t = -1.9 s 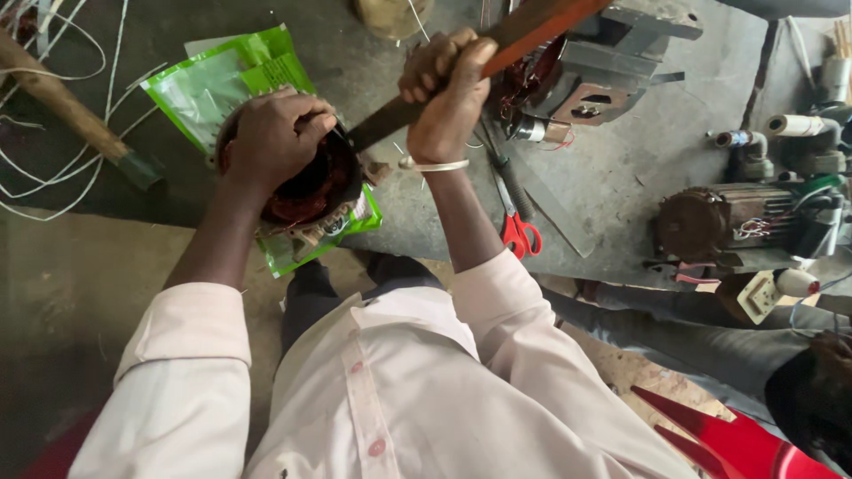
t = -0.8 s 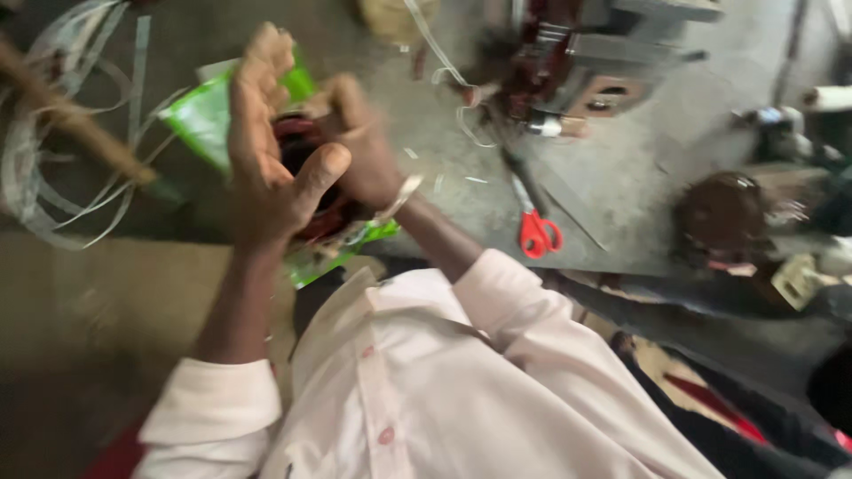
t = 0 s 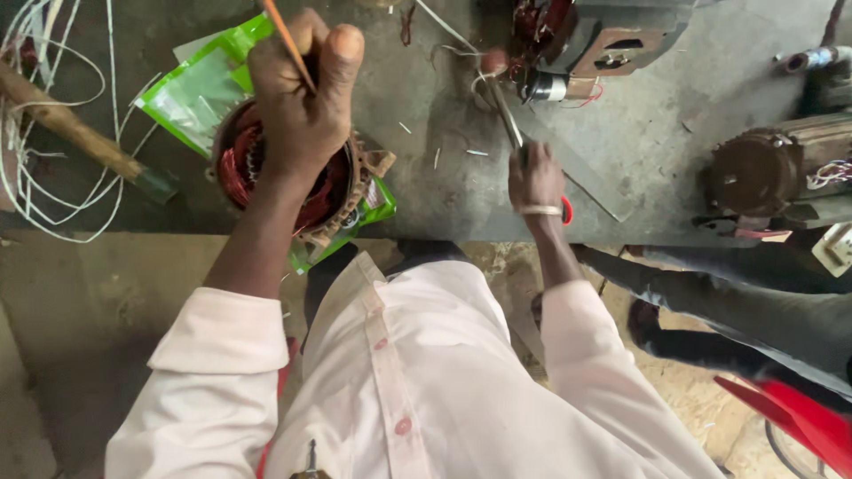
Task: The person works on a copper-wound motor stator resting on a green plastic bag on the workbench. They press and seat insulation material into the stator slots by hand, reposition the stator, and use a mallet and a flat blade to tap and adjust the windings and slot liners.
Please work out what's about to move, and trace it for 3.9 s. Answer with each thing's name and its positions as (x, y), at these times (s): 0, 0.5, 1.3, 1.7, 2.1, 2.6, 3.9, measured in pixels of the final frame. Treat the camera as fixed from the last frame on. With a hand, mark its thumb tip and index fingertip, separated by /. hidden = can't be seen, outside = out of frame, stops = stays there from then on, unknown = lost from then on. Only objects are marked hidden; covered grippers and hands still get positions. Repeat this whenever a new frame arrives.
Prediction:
long orange flat blade: (293, 51) (330, 52) (298, 78) (289, 50) (292, 55) (327, 49) (330, 69)
red-tipped mallet: (510, 126) (461, 184) (566, 182) (691, 178) outside (412, 195) (390, 141)
left hand: (351, 39)/(319, 79) (366, 38)/(353, 77) (361, 64)/(336, 102) (341, 47)/(339, 72) (345, 45)/(342, 77) (366, 23)/(351, 73) (361, 34)/(346, 72)
right hand: (509, 143)/(517, 147) (476, 215)/(475, 205) (542, 237)/(541, 233) (635, 203)/(631, 201) (818, 192)/(731, 197) (428, 203)/(412, 220) (349, 170)/(378, 158)

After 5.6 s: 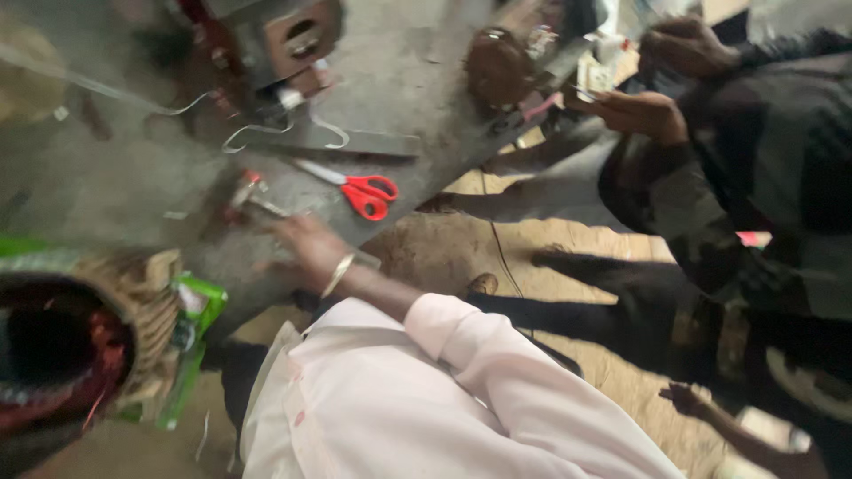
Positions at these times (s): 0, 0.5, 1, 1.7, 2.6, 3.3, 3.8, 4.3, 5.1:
copper-wound motor stator: (60, 353) (66, 353) (46, 326) (54, 343) (45, 343) stops
red-tipped mallet: (280, 216) (291, 219) (291, 219) (291, 219) (291, 219) (291, 219) (291, 219) (283, 229) (219, 232)
right hand: (254, 269)/(255, 222) (34, 285)/(15, 236) (82, 263)/(74, 225) (94, 281)/(88, 264) (94, 287)/(93, 263) (301, 168)/(298, 134) (307, 166)/(312, 139) (287, 227)/(286, 241) (225, 230)/(230, 260)

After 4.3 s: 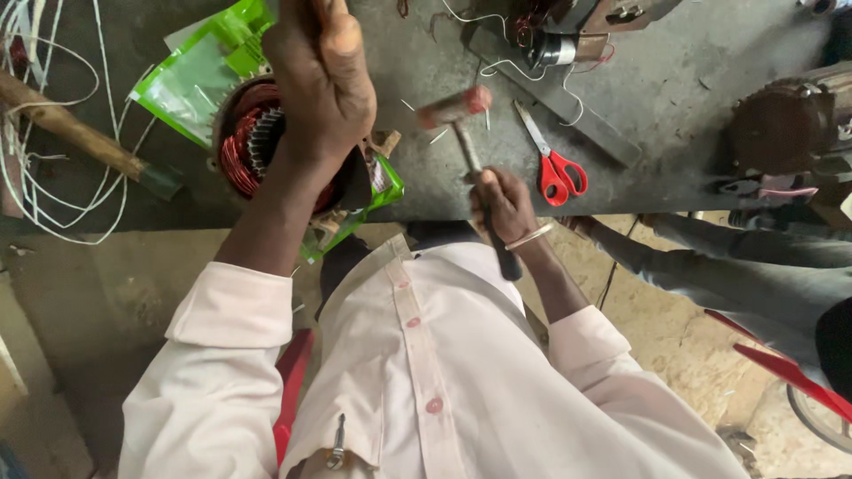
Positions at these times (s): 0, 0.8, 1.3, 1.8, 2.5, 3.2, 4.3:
long orange flat blade: (324, 16) (301, 36) (203, 36) (181, 37) hidden hidden (81, 26)
red-tipped mallet: (477, 170) (440, 144) (400, 155) (501, 108) (408, 217) (410, 173) (466, 126)
left hand: (346, 36)/(345, 26) (326, 76)/(323, 54) (267, 63)/(254, 46) (228, 85)/(253, 56) (312, 106)/(329, 98) (251, 46)/(275, 36) outside
right hand: (483, 170)/(471, 182) (446, 145)/(431, 171) (437, 131)/(428, 167) (514, 104)/(498, 144) (418, 218)/(399, 240) (413, 170)/(412, 202) (430, 150)/(451, 121)

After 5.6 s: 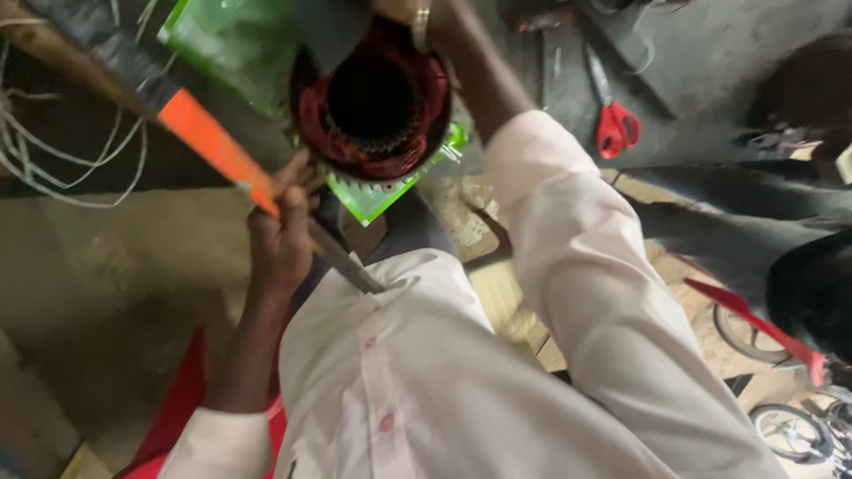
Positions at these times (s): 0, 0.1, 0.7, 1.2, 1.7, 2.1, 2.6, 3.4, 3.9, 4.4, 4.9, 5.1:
long orange flat blade: (233, 166) (225, 164) (57, 203) (7, 245) outside outside outside outside outside outside outside outside
red-tipped mallet: (549, 60) (549, 60) (549, 60) (549, 60) (549, 60) (549, 60) (549, 60) (530, 79) (575, 100) (515, 135) (562, 44) (509, 81)
dark gray insulation sheet: (330, 29) (307, 20) outside (385, 13) (410, 14) (422, 44) (430, 48) (442, 74) stops
left hand: (290, 181)/(299, 150) (282, 179)/(300, 165) (103, 168)/(110, 164) (58, 222)/(68, 219) outside/(35, 205) outside outside (462, 10)/outside (462, 21)/outside (420, 21)/outside outside outside
right hand: (375, 16)/(387, 13) (374, 20)/(389, 15) (472, 8)/outside (398, 13)/outside (446, 54)/(465, 48) (448, 84)/(450, 44) (425, 93)/(425, 59) (510, 126)/(533, 109) (520, 148)/(494, 153) (495, 150)/(475, 166) (504, 86)/(489, 113) (483, 101)/(478, 129)

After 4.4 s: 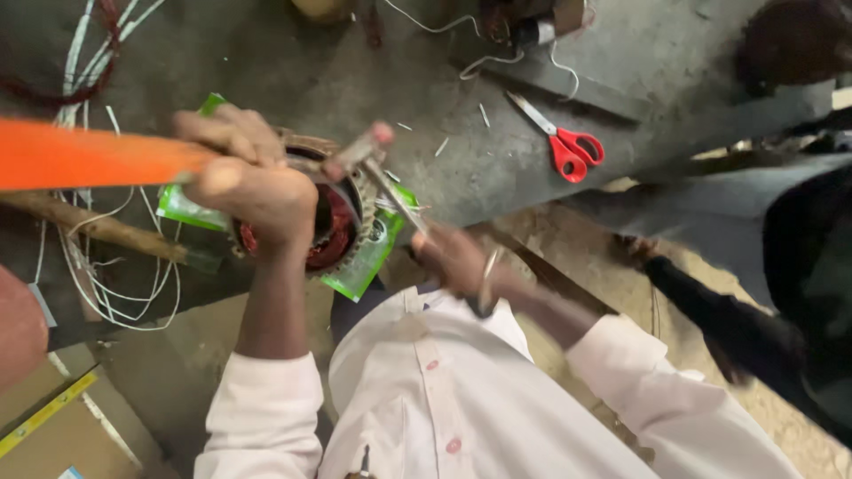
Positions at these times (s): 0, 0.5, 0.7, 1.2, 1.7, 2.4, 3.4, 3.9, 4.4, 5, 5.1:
long orange flat blade: (146, 160) (65, 170) (48, 154) (150, 136) (251, 135) (70, 123) (195, 172) (105, 275) (104, 332) (29, 336) outside
red-tipped mallet: (403, 209) (399, 131) (372, 172) (390, 228) (393, 271) (451, 151) (370, 120) stops
dark gray insulation sheet: (333, 173) (333, 173) (333, 173) (333, 173) (333, 173) (333, 173) (280, 94) (221, 177) (224, 183) (290, 139) (279, 141)
left hand: (208, 184)/(230, 149) (103, 186)/(148, 152) (105, 168)/(150, 127) (200, 193)/(240, 159) (286, 165)/(295, 154) outside (210, 210)/(212, 223) (158, 297)/(173, 282) (153, 335)/(171, 322) (72, 341)/(107, 327) (20, 352)/(75, 324)
right hand: (429, 214)/(425, 230) (413, 161)/(414, 184) (403, 177)/(414, 199) (441, 213)/(430, 225) (417, 262)/(413, 282) (440, 175)/(461, 146) (354, 115)/(353, 102) (294, 146)/(277, 132) (299, 158)/(290, 143) (357, 175)/(362, 147) (347, 172)/(347, 136)

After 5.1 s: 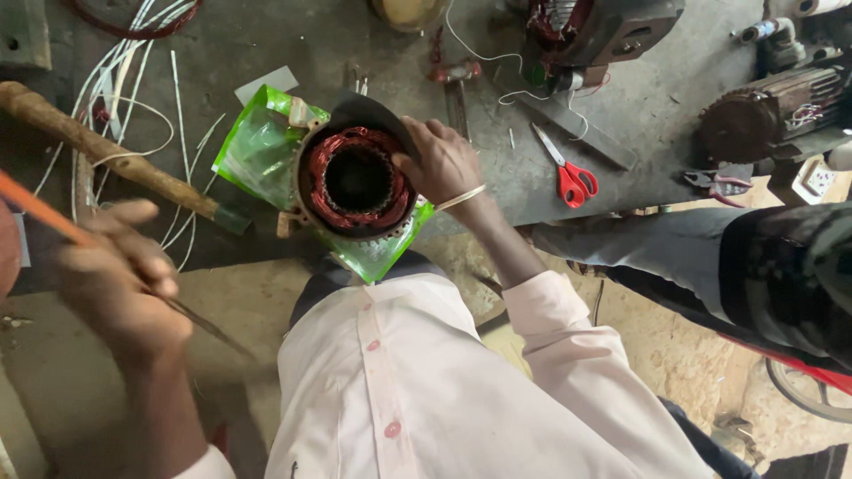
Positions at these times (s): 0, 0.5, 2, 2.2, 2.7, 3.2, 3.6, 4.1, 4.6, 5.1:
long orange flat blade: (73, 233) hidden (307, 120) (309, 130) (279, 170) (267, 89) (266, 18) (245, 127) (215, 167) (327, 80)
red-tipped mallet: (459, 104) (459, 104) (485, 138) (474, 151) (487, 152) (483, 170) (416, 96) (451, 83) (424, 136) (504, 127)
dark gray insulation sheet: (373, 113) (385, 127) (409, 153) (409, 153) (409, 153) (409, 153) (376, 129) (397, 155) stops
left hand: (102, 247)/(143, 237) outside (337, 147)/(342, 124) (339, 165)/(343, 133) (289, 199)/(326, 156) (242, 117)/(296, 88) (257, 38)/(291, 41) (251, 151)/(295, 117) (236, 184)/(274, 139) (337, 102)/(359, 109)
right hand: (404, 158)/(410, 128) (396, 164)/(389, 143) (485, 142)/(481, 174) (475, 163)/(475, 198) (481, 176)/(468, 208) (434, 215)/(456, 205) (394, 143)/(409, 131) (432, 115)/(443, 128) (437, 164)/(444, 150) (464, 174)/(468, 167)

